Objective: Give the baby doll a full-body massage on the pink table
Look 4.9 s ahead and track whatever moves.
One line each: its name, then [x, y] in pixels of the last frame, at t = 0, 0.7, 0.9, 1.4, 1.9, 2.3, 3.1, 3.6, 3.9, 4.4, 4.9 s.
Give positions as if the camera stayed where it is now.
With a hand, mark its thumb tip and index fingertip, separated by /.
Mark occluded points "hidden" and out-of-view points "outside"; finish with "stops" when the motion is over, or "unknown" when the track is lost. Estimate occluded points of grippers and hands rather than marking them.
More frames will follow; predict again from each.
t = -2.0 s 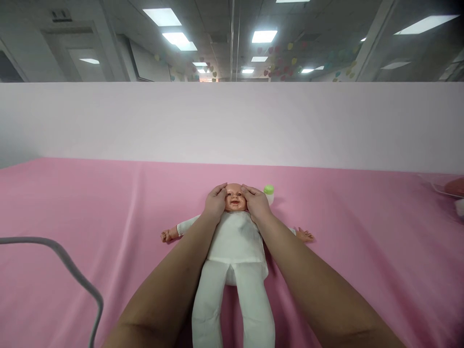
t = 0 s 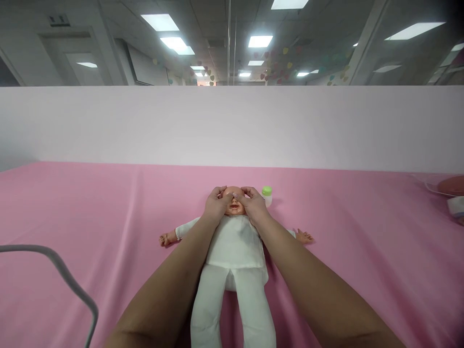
left hand: [232, 194]/[228, 188] [228, 194]/[226, 187] [232, 195]/[227, 188] [227, 192]/[227, 189] [230, 195]/[227, 189] [230, 193]/[227, 189] [231, 195]/[225, 190] [226, 192]/[227, 189] [227, 193]/[225, 187] [232, 202]/[224, 187] [231, 204]/[223, 188]

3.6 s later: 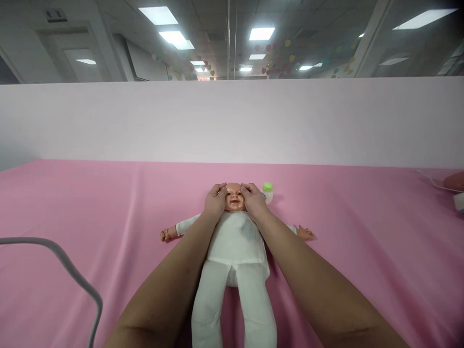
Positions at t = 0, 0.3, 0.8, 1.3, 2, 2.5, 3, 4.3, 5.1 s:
left hand: [226, 189]/[227, 185] [227, 189]/[226, 183] [233, 198]/[225, 184] [231, 200]/[224, 184] [232, 198]/[225, 183] [232, 199]/[224, 184] [224, 192]/[225, 185] [224, 190]/[224, 185] [230, 199]/[224, 184]
right hand: [241, 187]/[240, 186] [241, 187]/[239, 182] [233, 201]/[245, 181] [236, 201]/[243, 180] [236, 195]/[239, 181] [235, 201]/[239, 182] [244, 189]/[241, 183] [241, 192]/[240, 182] [234, 200]/[241, 182]

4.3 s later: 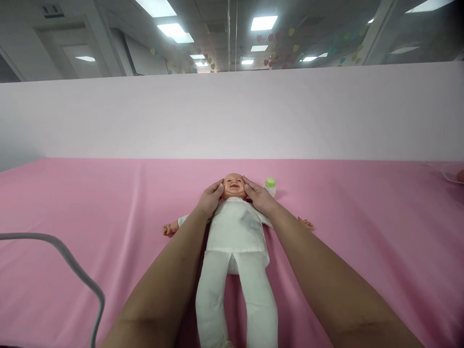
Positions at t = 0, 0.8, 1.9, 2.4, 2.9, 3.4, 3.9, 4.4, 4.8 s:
left hand: [225, 184]/[225, 180] [231, 194]/[225, 180] [234, 196]/[224, 180] [227, 189]/[225, 180] [228, 188]/[225, 180] [231, 193]/[225, 180] [226, 187]/[225, 181] [234, 196]/[225, 180] [229, 192]/[226, 179]
right hand: [242, 186]/[242, 176] [236, 195]/[242, 177] [233, 197]/[242, 178] unknown

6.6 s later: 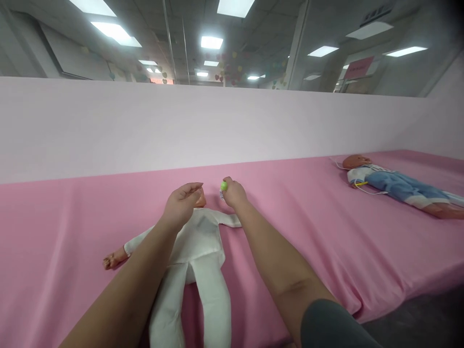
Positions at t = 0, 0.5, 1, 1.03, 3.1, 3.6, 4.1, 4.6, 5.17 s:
small bottle with green cap: [224, 189] [236, 193] [232, 194] [233, 194] [234, 202] stops
left hand: [202, 192]/[203, 187] [221, 182]/[217, 180] [229, 185]/[231, 189] [229, 185]/[231, 189] [151, 211]/[184, 206] [126, 213]/[163, 204] [149, 215]/[182, 210] [143, 215]/[175, 208] [146, 210]/[163, 206]
right hand: [225, 191]/[224, 181] [236, 196]/[235, 186] [233, 199]/[233, 183] [233, 199]/[233, 183] [136, 321]/[153, 234] [137, 337]/[153, 244] [154, 297]/[166, 231] [140, 345]/[149, 244] [185, 251]/[187, 220]

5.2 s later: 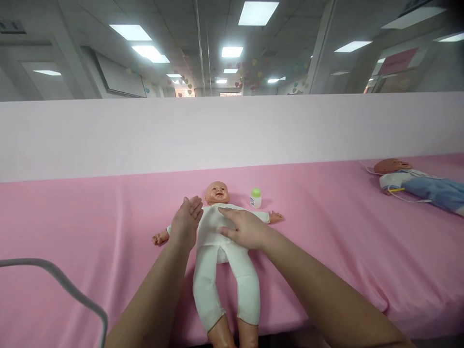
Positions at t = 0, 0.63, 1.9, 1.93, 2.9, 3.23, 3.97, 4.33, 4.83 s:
left hand: [187, 198]/[198, 196] [216, 248]/[222, 237] [212, 220]/[214, 208] [211, 219]/[212, 208] [210, 222]/[213, 209] [209, 229]/[214, 215] [219, 220]/[224, 211] [214, 216]/[216, 206] [214, 218]/[214, 207]
right hand: [218, 230]/[217, 208] [228, 249]/[214, 240] [236, 235]/[230, 212] [236, 235]/[230, 212] [226, 229]/[224, 208] [233, 230]/[227, 211] [233, 233]/[228, 209] [233, 230]/[231, 211] [223, 266]/[211, 233]

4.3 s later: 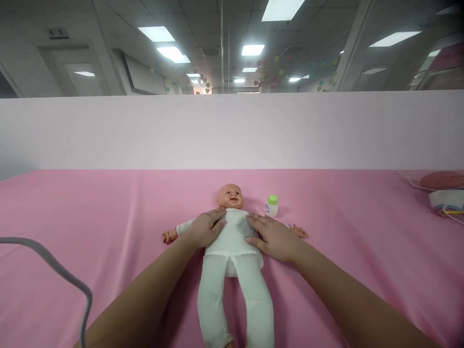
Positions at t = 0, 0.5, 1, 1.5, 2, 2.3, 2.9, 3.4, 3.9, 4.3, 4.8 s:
left hand: [225, 221]/[227, 210] [224, 223]/[225, 211] [226, 224]/[226, 212] [227, 287]/[238, 252] [239, 239]/[241, 221] [224, 224]/[223, 211] [222, 223]/[222, 211] [223, 224]/[222, 212] [218, 223]/[216, 212] [186, 233]/[189, 221] [181, 226]/[173, 222]
right hand: [246, 240]/[244, 217] [234, 283]/[221, 241] [237, 229]/[241, 211] [244, 231]/[250, 217] [244, 233]/[248, 218] [246, 233]/[250, 217] [232, 288]/[220, 241] [240, 229]/[242, 211] [257, 229]/[260, 226] [293, 240]/[291, 238] [290, 227]/[291, 217]

